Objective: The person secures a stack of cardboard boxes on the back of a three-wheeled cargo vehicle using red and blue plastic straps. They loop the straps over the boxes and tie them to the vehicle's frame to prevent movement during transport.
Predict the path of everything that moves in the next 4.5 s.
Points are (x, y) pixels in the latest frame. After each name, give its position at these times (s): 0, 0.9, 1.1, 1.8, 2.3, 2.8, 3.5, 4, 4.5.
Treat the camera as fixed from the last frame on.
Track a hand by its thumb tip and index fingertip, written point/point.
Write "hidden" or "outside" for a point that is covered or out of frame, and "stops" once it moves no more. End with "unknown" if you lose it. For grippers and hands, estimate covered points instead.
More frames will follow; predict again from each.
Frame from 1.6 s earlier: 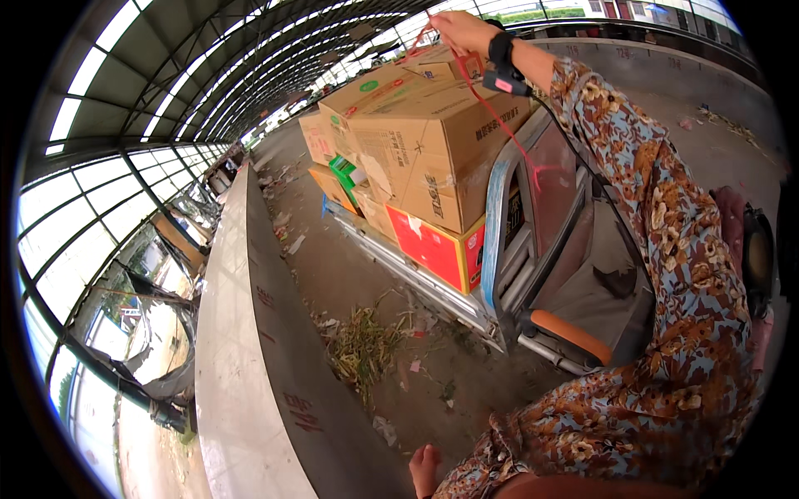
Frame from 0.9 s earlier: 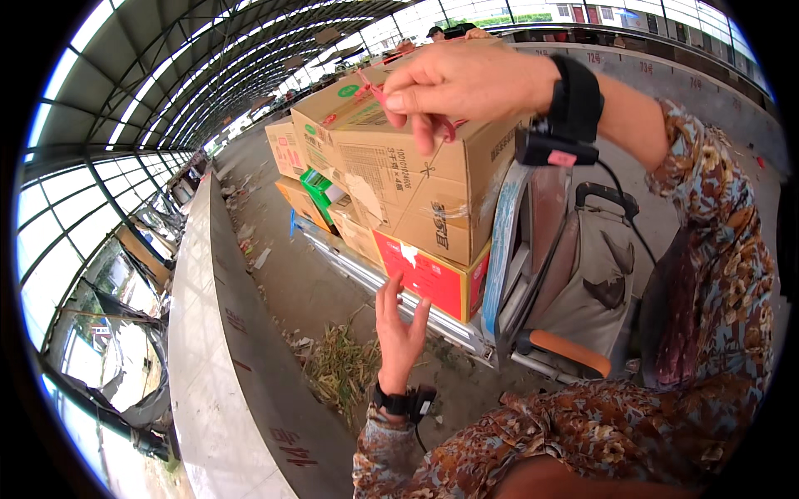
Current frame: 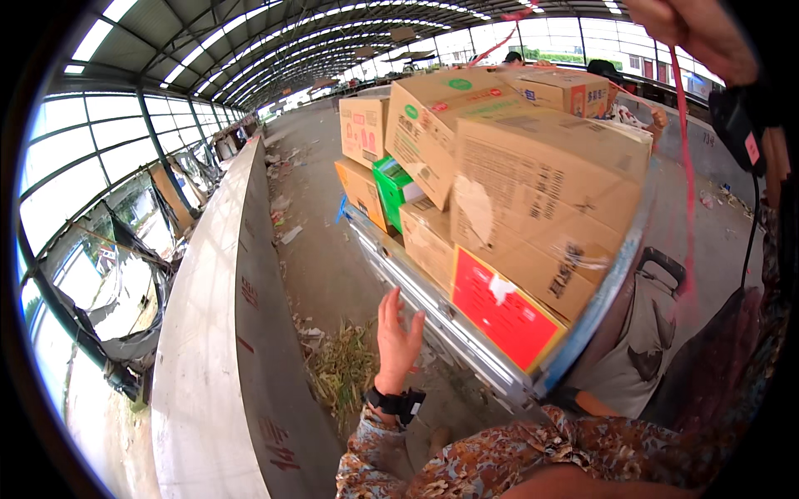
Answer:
red plastic strap: (677, 77) outside (551, 167) (567, 276) (566, 234) (553, 252) (554, 239) (546, 228) (537, 248)
left hand: (416, 320)/(392, 295) (421, 244)/(407, 218) (434, 241)/(418, 211) (567, 268)/(570, 259) (567, 234)/(566, 230) (539, 253)/(539, 254) (546, 259)/(550, 251) (541, 245)/(557, 225) (475, 228)/(455, 214)
right hand: outside (689, 39)/(675, 35) (632, 254)/(620, 244) (588, 328)/(582, 321) (571, 243)/(567, 235) (579, 268)/(586, 251) (558, 246)/(554, 246) (567, 263)/(560, 257) (625, 262)/(622, 268)

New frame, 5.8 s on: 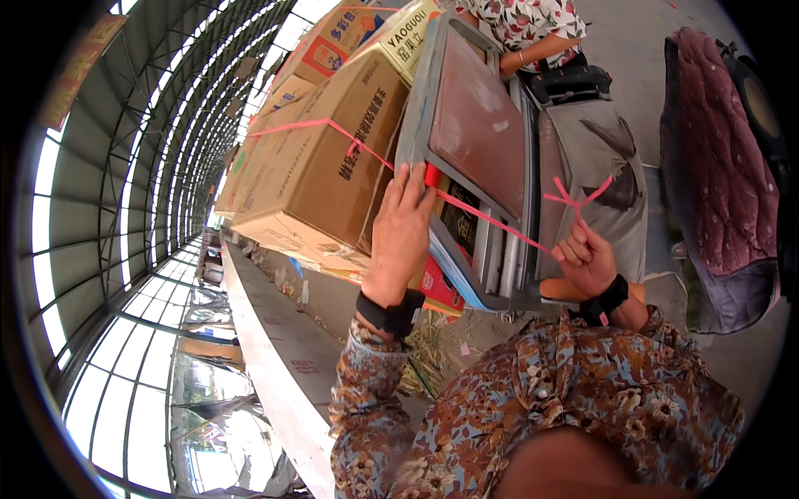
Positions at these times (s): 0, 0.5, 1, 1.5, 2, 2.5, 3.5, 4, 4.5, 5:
red plastic strap: (442, 195) (392, 162) (394, 155) (393, 156) (386, 162) (378, 149) (375, 173) (373, 166) (379, 161) (381, 154)
left hand: (420, 207)/(431, 185) (470, 216)/(466, 216) (468, 201)/(466, 195) (472, 222)/(473, 215) (428, 196)/(438, 199) (372, 174)/(393, 172) (399, 201)/(420, 200) (402, 207)/(412, 203) (421, 207)/(393, 186) (442, 222)/(454, 185)
right hand: (583, 219)/(585, 240) (599, 224)/(595, 243) (504, 189)/(482, 174) (529, 194)/(528, 245) (438, 208)/(420, 200) (420, 179)/(410, 185) (424, 191)/(420, 207) (414, 204)/(409, 217) (442, 196)/(436, 196) (473, 219)/(468, 219)

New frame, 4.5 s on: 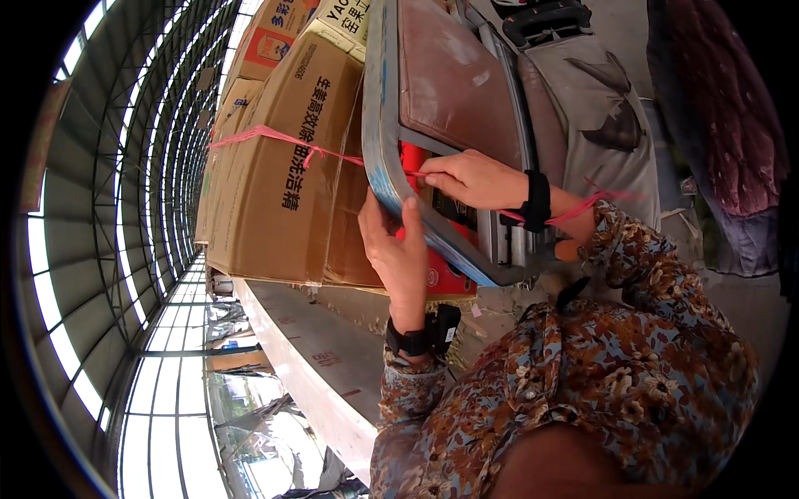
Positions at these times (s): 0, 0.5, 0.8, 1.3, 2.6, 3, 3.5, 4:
red plastic strap: (352, 160) (353, 150) (353, 159) (363, 165) (360, 175) (360, 174) (363, 168) (354, 171)
left hand: (409, 201)/(373, 184) (435, 212)/(441, 170) (450, 208)/(448, 187) (428, 195)/(423, 186) (379, 201)/(395, 193) (391, 195)/(406, 188) (399, 226)/(391, 214) (355, 265)/(377, 250)
right hand: (430, 183)/(424, 183) (470, 202)/(464, 201) (481, 207)/(475, 209) (446, 164)/(441, 183) (407, 193)/(387, 193) (405, 190)/(395, 201) (408, 189)/(393, 189) (400, 188)/(390, 194)

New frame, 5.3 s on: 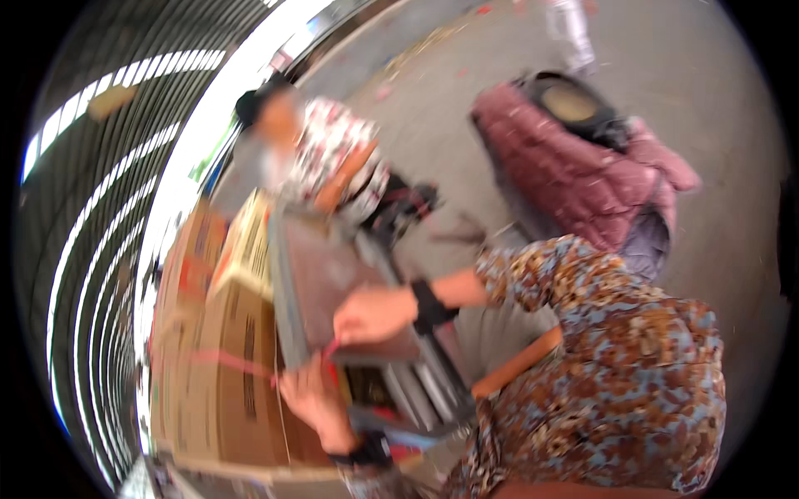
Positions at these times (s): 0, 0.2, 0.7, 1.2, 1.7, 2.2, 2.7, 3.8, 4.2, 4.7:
red plastic strap: (270, 374) (274, 345) (293, 347) (293, 361) (253, 327) (225, 308) hidden hidden hidden (303, 365)
left hand: (325, 363)/(321, 354) (333, 350)/(331, 347) (334, 354)/(330, 350) (332, 370)/(332, 367) (300, 351)/(297, 348) (299, 336)/(296, 333) (296, 332)/(293, 328) (307, 306)/(302, 304) (300, 337)/(292, 337) (329, 381)/(311, 372)
right hand: (347, 340)/(350, 336) (364, 321)/(366, 315) (307, 316)/(304, 313) (298, 359)/(297, 360) (276, 350)/(280, 347) (287, 340)/(292, 339) (299, 331)/(304, 327) (323, 323)/(328, 323) (338, 350)/(343, 345) (392, 391)/(405, 386)

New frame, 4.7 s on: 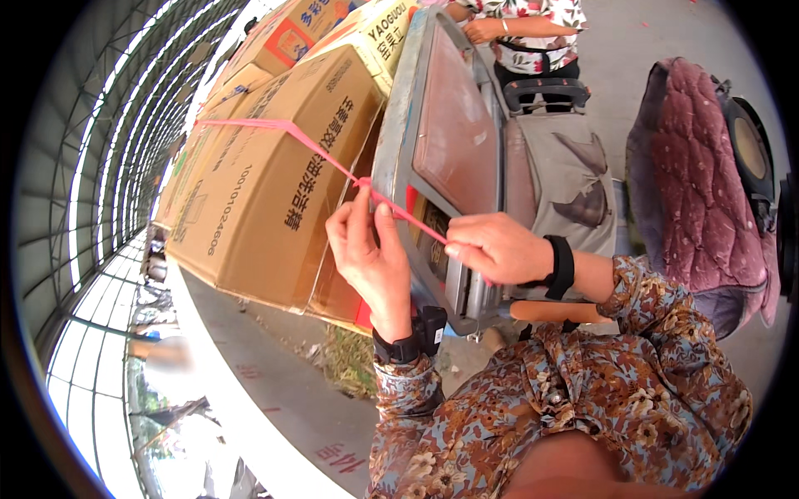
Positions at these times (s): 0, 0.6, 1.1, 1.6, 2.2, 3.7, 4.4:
red plastic strap: (362, 182) (355, 187) (357, 194) (354, 193) (362, 185) (349, 199) (363, 199)
left hand: (382, 212)/(367, 193) (363, 204)/(362, 210) (371, 209)/(379, 215) (378, 209)/(379, 214) (397, 195)/(393, 201) (358, 204)/(361, 202) (345, 177)/(336, 158)
right hand: (448, 256)/(461, 257) (444, 261)/(463, 263) (441, 146)/(446, 173) (370, 184)/(362, 183) (389, 189)/(395, 183) (453, 222)/(476, 247) (461, 215)/(480, 242)

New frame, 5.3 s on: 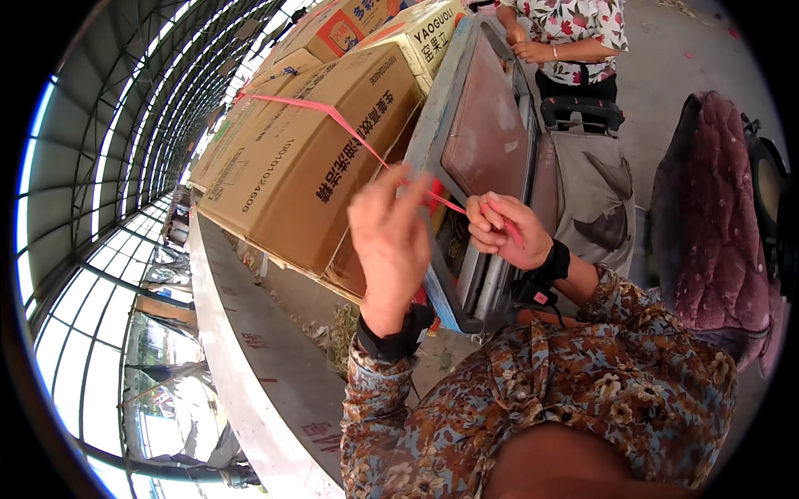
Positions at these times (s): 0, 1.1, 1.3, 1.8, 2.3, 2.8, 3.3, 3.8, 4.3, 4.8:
red plastic strap: (386, 165) (393, 168) (396, 170) (401, 167) (405, 165) (409, 178) (409, 174) (414, 174) (415, 172) (421, 176)
left hand: (407, 200)/(409, 171) (392, 194)/(407, 195) (390, 195)/(403, 194) (389, 195)/(404, 196) (394, 187)/(408, 193) (398, 179)/(405, 175) (403, 174)/(412, 168) (409, 182)/(415, 171) (413, 182)/(416, 175) (417, 186)/(415, 182)
right hand: (490, 192)/(503, 226) (408, 170)/(394, 170) (402, 173)/(388, 172) (409, 168)/(403, 159) (425, 171)/(439, 167) (436, 204)/(450, 201) (443, 207)/(456, 210) (455, 212)/(465, 212) (461, 221)/(469, 223) (468, 227)/(479, 232)

